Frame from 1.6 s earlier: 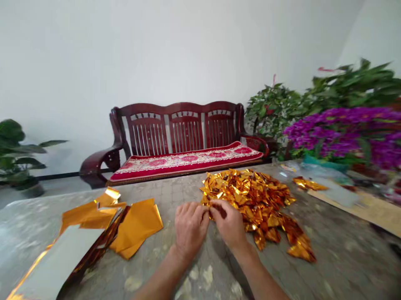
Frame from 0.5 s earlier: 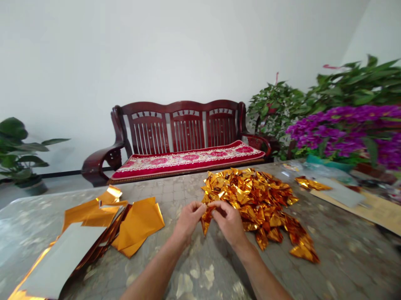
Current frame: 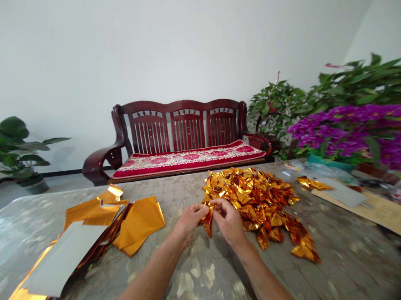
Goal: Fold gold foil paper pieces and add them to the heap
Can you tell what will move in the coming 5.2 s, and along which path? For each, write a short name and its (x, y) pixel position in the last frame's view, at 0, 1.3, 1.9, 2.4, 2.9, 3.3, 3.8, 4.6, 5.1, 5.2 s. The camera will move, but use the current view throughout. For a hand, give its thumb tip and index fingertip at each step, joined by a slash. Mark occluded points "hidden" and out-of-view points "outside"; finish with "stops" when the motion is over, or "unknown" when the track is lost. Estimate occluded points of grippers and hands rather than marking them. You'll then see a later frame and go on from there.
folded gold foil ingot: (208, 218) (207, 218) (204, 227) (202, 217) (200, 217) (200, 220) (199, 223) (199, 224) (200, 221) (206, 211)
left hand: (212, 207)/(208, 214) (205, 210)/(207, 214) (207, 213)/(204, 207) (193, 208)/(196, 209) (193, 215)/(198, 213) (196, 215)/(199, 216) (195, 215)/(199, 221) (195, 222)/(201, 220) (194, 216)/(197, 213) (191, 216)/(191, 206)
right hand: (213, 209)/(210, 203) (210, 211)/(209, 216) (211, 216)/(205, 208) (214, 209)/(210, 211) (210, 214)/(204, 214) (207, 214)/(201, 214) (203, 215)/(200, 223) (204, 216)/(199, 223) (207, 213)/(202, 214) (217, 206)/(212, 205)

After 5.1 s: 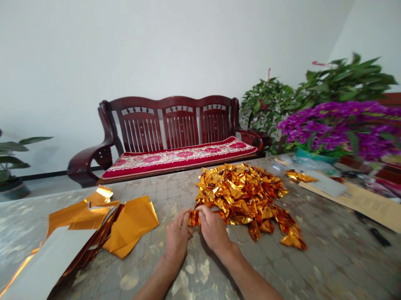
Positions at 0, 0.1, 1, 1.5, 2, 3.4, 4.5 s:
folded gold foil ingot: (194, 217) (200, 208) hidden hidden hidden hidden hidden
folded gold foil ingot: hidden hidden hidden hidden hidden (194, 179) (189, 205)
left hand: (188, 214)/(191, 210) (185, 213)/(185, 204) (185, 216)/(185, 209) (184, 216)/(185, 210) (185, 216)/(186, 211) (182, 192)/(184, 191) (187, 200)/(188, 200)
right hand: (201, 210)/(196, 211) (211, 203)/(206, 202) (254, 186)/(252, 185) (204, 202)/(201, 205) (208, 180)/(208, 181) (196, 179)/(193, 171) (191, 207)/(189, 192)

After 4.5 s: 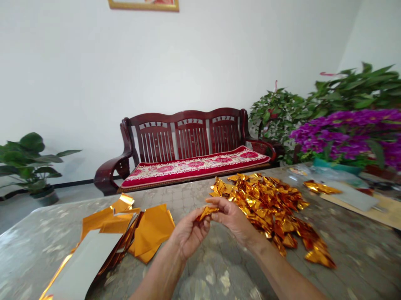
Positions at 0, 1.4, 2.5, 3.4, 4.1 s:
folded gold foil ingot: (207, 212) (200, 220) (203, 223) (200, 220) (203, 226)
left hand: (206, 208)/(207, 208) (192, 222)/(196, 219) (196, 225)/(198, 218) (193, 223)/(191, 222) (200, 225)/(200, 227)
right hand: (210, 215)/(207, 201) (219, 212)/(215, 206) (211, 225)/(210, 212) (209, 222)/(207, 220) (209, 224)/(206, 225)

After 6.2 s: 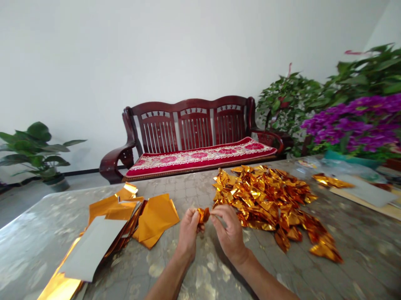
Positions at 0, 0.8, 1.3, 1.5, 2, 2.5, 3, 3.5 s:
left hand: (200, 210)/(200, 215) (199, 211)/(202, 211) (207, 219)/(208, 218) (205, 219)/(208, 219) (205, 221)/(207, 218) (204, 219)/(206, 221) stops

